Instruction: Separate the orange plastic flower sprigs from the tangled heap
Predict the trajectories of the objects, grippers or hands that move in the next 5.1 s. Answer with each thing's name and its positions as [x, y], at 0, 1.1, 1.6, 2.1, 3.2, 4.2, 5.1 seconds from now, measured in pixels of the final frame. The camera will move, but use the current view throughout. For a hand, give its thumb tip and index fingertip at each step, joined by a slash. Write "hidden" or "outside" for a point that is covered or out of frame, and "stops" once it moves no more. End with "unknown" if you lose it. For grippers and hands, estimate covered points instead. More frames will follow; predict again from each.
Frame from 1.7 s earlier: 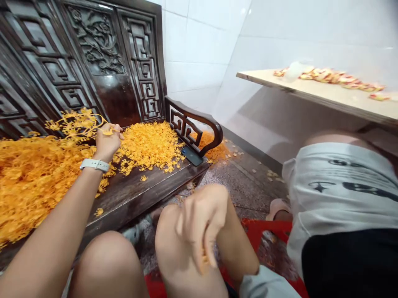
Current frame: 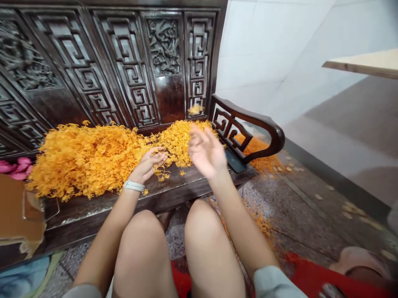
orange plastic flower sprig: [159, 163] [143, 132] [145, 148] hidden [140, 153] [144, 157] [143, 154]
left hand: [166, 156]/[162, 148] [163, 138]/[165, 143] [151, 142]/[152, 147] unknown
right hand: [206, 141]/[202, 144] [166, 138]/[171, 135] [164, 199]/[168, 205] [169, 145]/[169, 145] [170, 146]/[167, 151] [172, 143]/[164, 152] [169, 205]/[177, 209]

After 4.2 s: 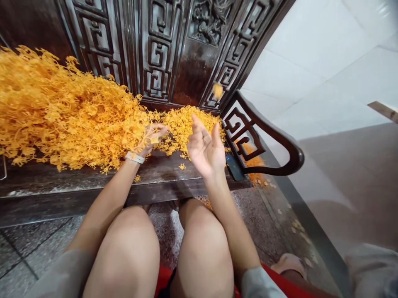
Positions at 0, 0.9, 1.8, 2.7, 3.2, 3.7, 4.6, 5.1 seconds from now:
orange plastic flower sprig: [146, 137] [146, 132] [167, 148] [158, 141] [163, 145] [165, 143] [171, 140] [168, 124]
left hand: [168, 128]/[167, 132] [156, 119]/[152, 125] [175, 159]/[186, 137] [167, 128]/[170, 127] [181, 142]/[181, 144] [185, 156]/[185, 151] [177, 136]/[170, 134] [170, 124]/[164, 128]
right hand: [211, 139]/[191, 146] [204, 236]/[201, 232] [172, 149]/[175, 141] [186, 157]/[174, 163] [175, 150]/[177, 137] [171, 152]/[168, 151] [181, 152]/[183, 153] [170, 148]/[175, 139]

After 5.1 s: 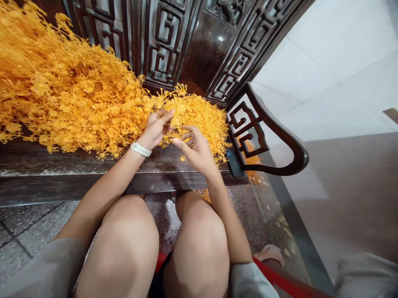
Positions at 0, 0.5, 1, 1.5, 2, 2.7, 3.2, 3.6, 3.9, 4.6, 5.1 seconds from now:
orange plastic flower sprig: [173, 112] [178, 129] [158, 118] [168, 132] [171, 136] [166, 134] [163, 134] [159, 135] [159, 141] [156, 134] [158, 146]
small orange plastic floret: hidden hidden [175, 233] [211, 74] hidden hidden hidden hidden hidden hidden hidden
left hand: [175, 112]/[168, 116] [185, 136]/[172, 138] [170, 122]/[162, 124] [173, 117]/[168, 119] [191, 135]/[187, 134] [182, 124]/[177, 122] [173, 116]/[167, 117] [179, 118]/[175, 116] [185, 126]/[181, 124] [170, 118]/[167, 116] [187, 139]/[187, 128]
right hand: [174, 138]/[179, 129] [185, 137]/[189, 147] [182, 216]/[189, 210] [210, 125]/[202, 124] [195, 130]/[198, 132] [186, 131]/[196, 127] [178, 152]/[184, 152] [211, 128]/[198, 124] [192, 131]/[197, 129] [178, 155]/[178, 148] [181, 143]/[186, 137]

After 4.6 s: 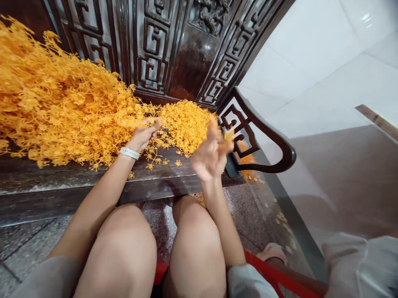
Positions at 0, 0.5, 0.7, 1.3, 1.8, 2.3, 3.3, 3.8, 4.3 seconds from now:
orange plastic flower sprig: [149, 141] [152, 152] [156, 153] [163, 157] [168, 159] [166, 158] [146, 165] [151, 159] [163, 163]
small orange plastic floret: hidden hidden hidden hidden hidden hidden [175, 162] [218, 105] hidden
left hand: [163, 124]/[160, 123] [180, 144]/[180, 133] [180, 143]/[181, 132] [183, 148]/[178, 142] [185, 145]/[179, 147] [185, 145]/[177, 146] [164, 170]/[165, 167] [167, 150]/[164, 155] [173, 164]/[168, 155]
right hand: [171, 160]/[171, 154] [174, 149]/[179, 142] [184, 141]/[189, 140] [177, 146]/[180, 145] [183, 141]/[185, 139] [178, 146]/[180, 145] [176, 160]/[183, 157] [215, 143]/[188, 148] [172, 153]/[173, 148]

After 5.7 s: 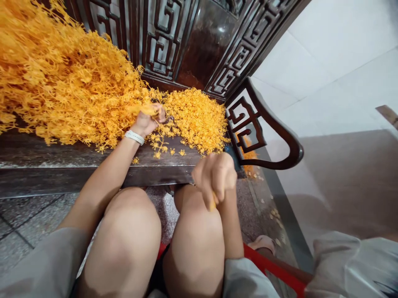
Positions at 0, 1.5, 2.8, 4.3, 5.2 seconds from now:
orange plastic flower sprig: hidden [167, 148] [173, 153] [172, 155] [165, 166]
right hand: [208, 193]/[209, 190] [184, 138]/[187, 133] [196, 132]/[197, 135] [190, 135]/[194, 140] [227, 191]/[209, 182]

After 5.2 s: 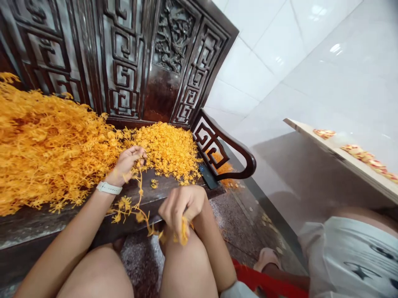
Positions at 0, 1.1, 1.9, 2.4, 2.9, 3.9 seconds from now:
orange plastic flower sprig: [136, 203] [145, 188] [136, 191] [139, 187] [136, 189] [127, 184]
left hand: [145, 152]/[141, 151] [150, 153]/[156, 147] [148, 157]/[143, 157] [150, 154]/[148, 153] [151, 156]/[146, 157] [145, 157]/[145, 159]
right hand: [188, 216]/[173, 212] [154, 165]/[155, 159] [148, 178]/[153, 180] [167, 151]/[167, 146] [148, 178]/[149, 181] [149, 176]/[150, 178]

